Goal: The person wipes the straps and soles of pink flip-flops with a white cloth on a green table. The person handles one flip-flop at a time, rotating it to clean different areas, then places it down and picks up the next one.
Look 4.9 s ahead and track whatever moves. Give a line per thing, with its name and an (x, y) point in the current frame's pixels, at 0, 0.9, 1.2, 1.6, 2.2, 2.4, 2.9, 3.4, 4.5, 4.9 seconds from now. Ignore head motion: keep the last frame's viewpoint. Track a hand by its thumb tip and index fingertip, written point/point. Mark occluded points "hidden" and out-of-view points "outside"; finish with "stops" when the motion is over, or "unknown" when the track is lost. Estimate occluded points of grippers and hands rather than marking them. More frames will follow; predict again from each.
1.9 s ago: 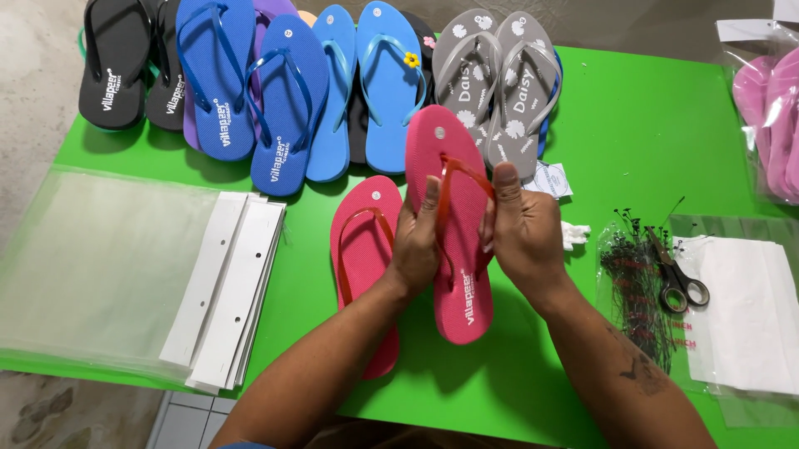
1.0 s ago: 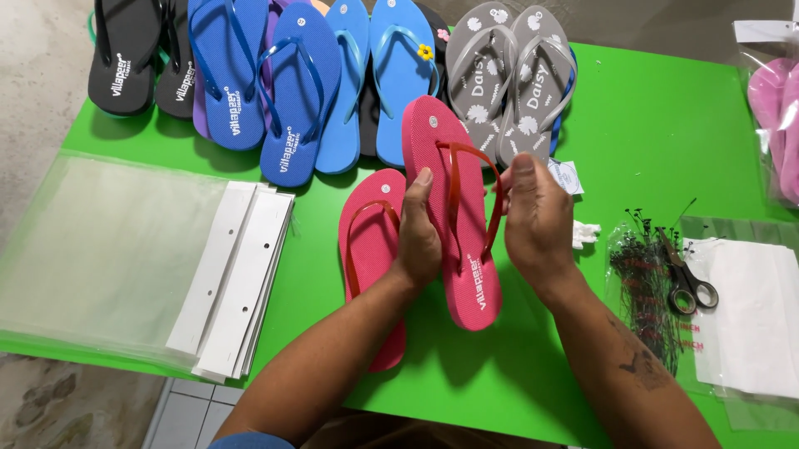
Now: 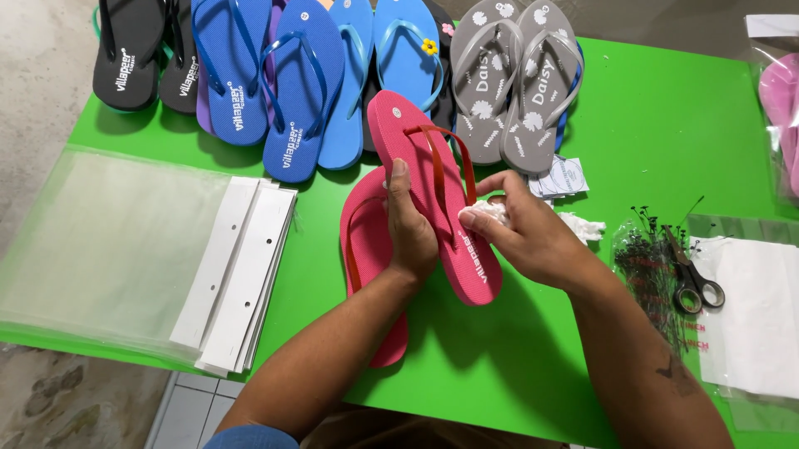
pink flip-flop with red strap: (437, 197) (478, 224) (482, 227) (457, 209) (481, 215) (481, 218) (478, 216) (475, 212) (441, 198) (440, 198)
crumpled white wiping cloth: (484, 215) (518, 193) (538, 170) (544, 174) (554, 180) (562, 153) (536, 177) (518, 193) (485, 204) (472, 222)
left hand: (400, 171)/(407, 149) (459, 184)/(479, 164) (471, 184)/(496, 164) (438, 168)/(457, 150) (479, 179)/(476, 132) (481, 180)/(477, 135) (491, 185)/(475, 134) (485, 183)/(464, 129) (411, 157)/(414, 133) (419, 152)/(406, 124)
right hand: (470, 221)/(480, 198) (523, 152)/(515, 186) (512, 154)/(507, 195) (490, 170)/(489, 214) (563, 151)/(512, 138) (551, 150)/(553, 136) (527, 154)/(530, 152) (539, 153)/(502, 160) (480, 196)/(469, 190) (457, 221)/(462, 210)

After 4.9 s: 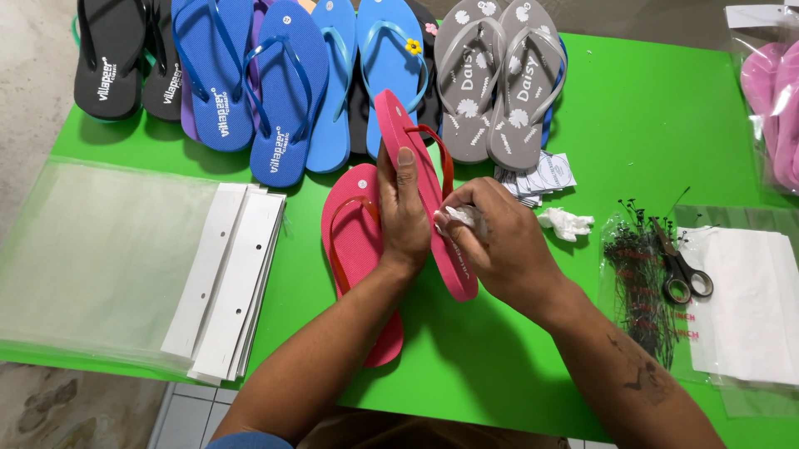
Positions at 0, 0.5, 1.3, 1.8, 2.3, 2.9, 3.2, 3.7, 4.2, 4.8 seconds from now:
pink flip-flop with red strap: (427, 196) (443, 200) (475, 219) (453, 208) (470, 213) (486, 230) (489, 230) (482, 235) (482, 240) (477, 244)
crumpled white wiping cloth: (459, 218) (481, 198) (533, 163) (482, 198) (538, 162) (534, 164) (581, 141) (575, 151) (535, 146) (518, 155)
left hand: (403, 150)/(390, 122) (433, 164)/(420, 131) (472, 177)/(479, 133) (441, 163)/(434, 128) (466, 177)/(475, 144) (486, 193)/(502, 158) (485, 193)/(508, 166) (485, 193)/(509, 187) (514, 229)/(511, 191) (513, 229)/(507, 189)
right hand: (444, 218)/(449, 207) (462, 193)/(472, 187) (513, 149)/(518, 151) (464, 194)/(470, 189) (527, 150)/(529, 145) (515, 154)/(508, 184) (597, 114)/(567, 150) (593, 135)/(547, 135) (527, 140)/(532, 127) (521, 165)/(521, 145)

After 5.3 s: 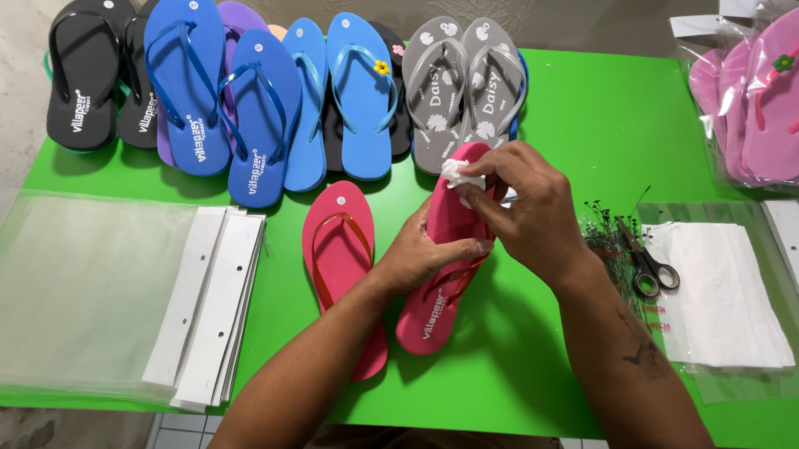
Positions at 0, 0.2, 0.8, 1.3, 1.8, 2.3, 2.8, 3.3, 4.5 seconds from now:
pink flip-flop with red strap: (449, 247) (450, 247) (449, 246) (448, 243) (448, 244) (452, 242) (446, 235) (438, 233) (439, 230)
crumpled white wiping cloth: (462, 176) (488, 162) (467, 174) (488, 163) (452, 181) (498, 158) (498, 161) (468, 192) (489, 157)
left hand: (487, 253)/(475, 203) (490, 253)/(477, 205) (493, 256)/(481, 203) (484, 256)/(467, 204) (489, 263)/(478, 210) (484, 255)/(469, 205) (435, 188)/(461, 183) (416, 172)/(452, 199) (394, 166)/(455, 197)
right hand: (465, 184)/(468, 169) (487, 164)/(489, 151) (472, 173)/(470, 164) (494, 159)/(494, 147) (457, 190)/(457, 179) (498, 164)/(499, 150) (498, 161)/(503, 143) (472, 184)/(477, 169) (489, 157)/(494, 148)

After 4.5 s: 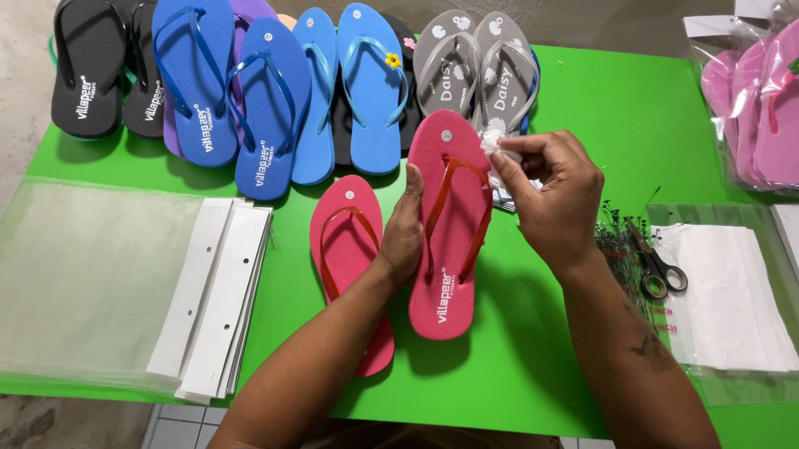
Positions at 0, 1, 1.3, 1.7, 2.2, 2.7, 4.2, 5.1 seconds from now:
pink flip-flop with red strap: (448, 224) (449, 217) (443, 211) (447, 210) (438, 205) (439, 200) (458, 183) (464, 195)
crumpled white wiping cloth: (499, 152) (490, 169) (480, 187) (459, 178) (429, 207) (479, 169) (486, 190) (476, 216)
left hand: (404, 158)/(466, 191) (422, 160)/(475, 195) (401, 162)/(461, 172) (418, 178)/(456, 173) (405, 170)/(442, 164) (402, 167)/(443, 166) (417, 151)/(472, 158) (428, 180)/(484, 195)
right hand: (499, 152)/(505, 143) (492, 173)/(495, 159) (475, 190)/(481, 172) (465, 180)/(469, 170) (434, 210)/(435, 198) (481, 162)/(486, 154) (486, 189)/(494, 177) (476, 224)/(476, 210)

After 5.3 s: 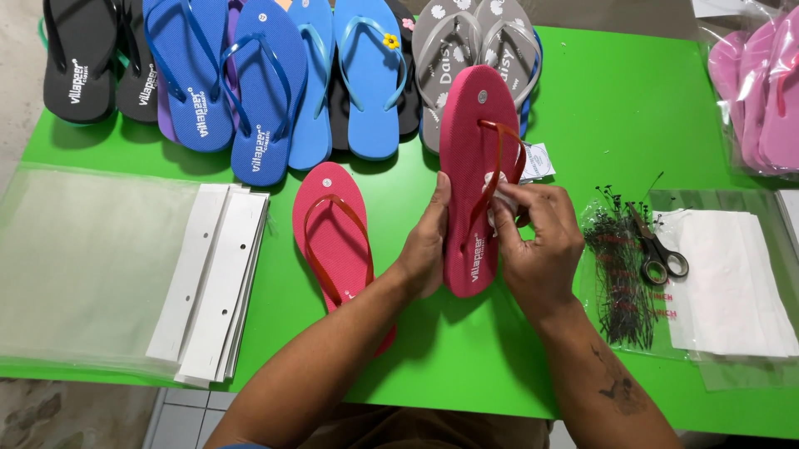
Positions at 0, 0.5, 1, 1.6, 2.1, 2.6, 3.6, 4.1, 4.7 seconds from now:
pink flip-flop with red strap: (476, 182) (457, 173) (424, 159) (406, 154) (438, 159) (438, 168) (492, 204) (487, 197) (437, 163)
crumpled white wiping cloth: (498, 195) (475, 210) (447, 234) (470, 215) (482, 222) (478, 219) (541, 179) (532, 183) (482, 208)
left hand: (449, 166)/(502, 173) (422, 173)/(463, 162) (390, 165)/(446, 156) (374, 157)/(430, 142) (433, 174)/(454, 181) (456, 189)/(453, 188) (488, 240)/(498, 231) (488, 232)/(494, 226) (464, 178)/(459, 183)
right hand: (496, 197)/(502, 183) (478, 218)/(479, 203) (451, 243)/(448, 227) (474, 224)/(475, 210) (481, 219)/(482, 184) (481, 220)/(483, 196) (539, 181)/(545, 173) (534, 185)/(542, 176) (484, 217)/(485, 203)

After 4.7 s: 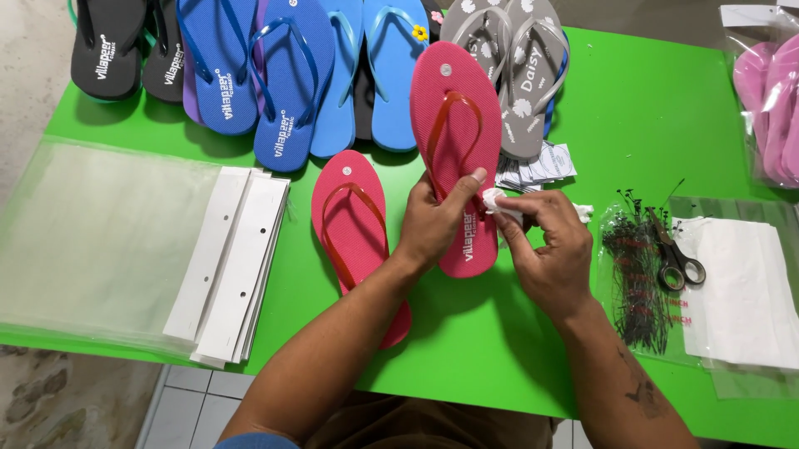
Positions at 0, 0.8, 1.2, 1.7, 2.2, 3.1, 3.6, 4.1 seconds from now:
pink flip-flop with red strap: (458, 158) (422, 152) (429, 160) (480, 178) (513, 205) (504, 186) (431, 145) (434, 141)
crumpled white wiping cloth: (501, 206) (506, 205) (509, 207) (524, 182) (578, 97) (570, 90) (484, 186) (498, 238)
left hand: (485, 175)/(479, 180) (437, 161)/(441, 143) (461, 157)/(422, 143) (487, 168)/(472, 149) (515, 210)/(506, 153) (502, 193)/(485, 134) (436, 147)/(403, 111) (449, 160)/(440, 145)
right hand: (502, 215)/(504, 201) (508, 210)/(510, 196) (511, 210)/(513, 194) (531, 191)/(529, 178) (583, 103)/(584, 87) (576, 100)/(586, 88) (490, 198)/(490, 182) (502, 250)/(495, 240)

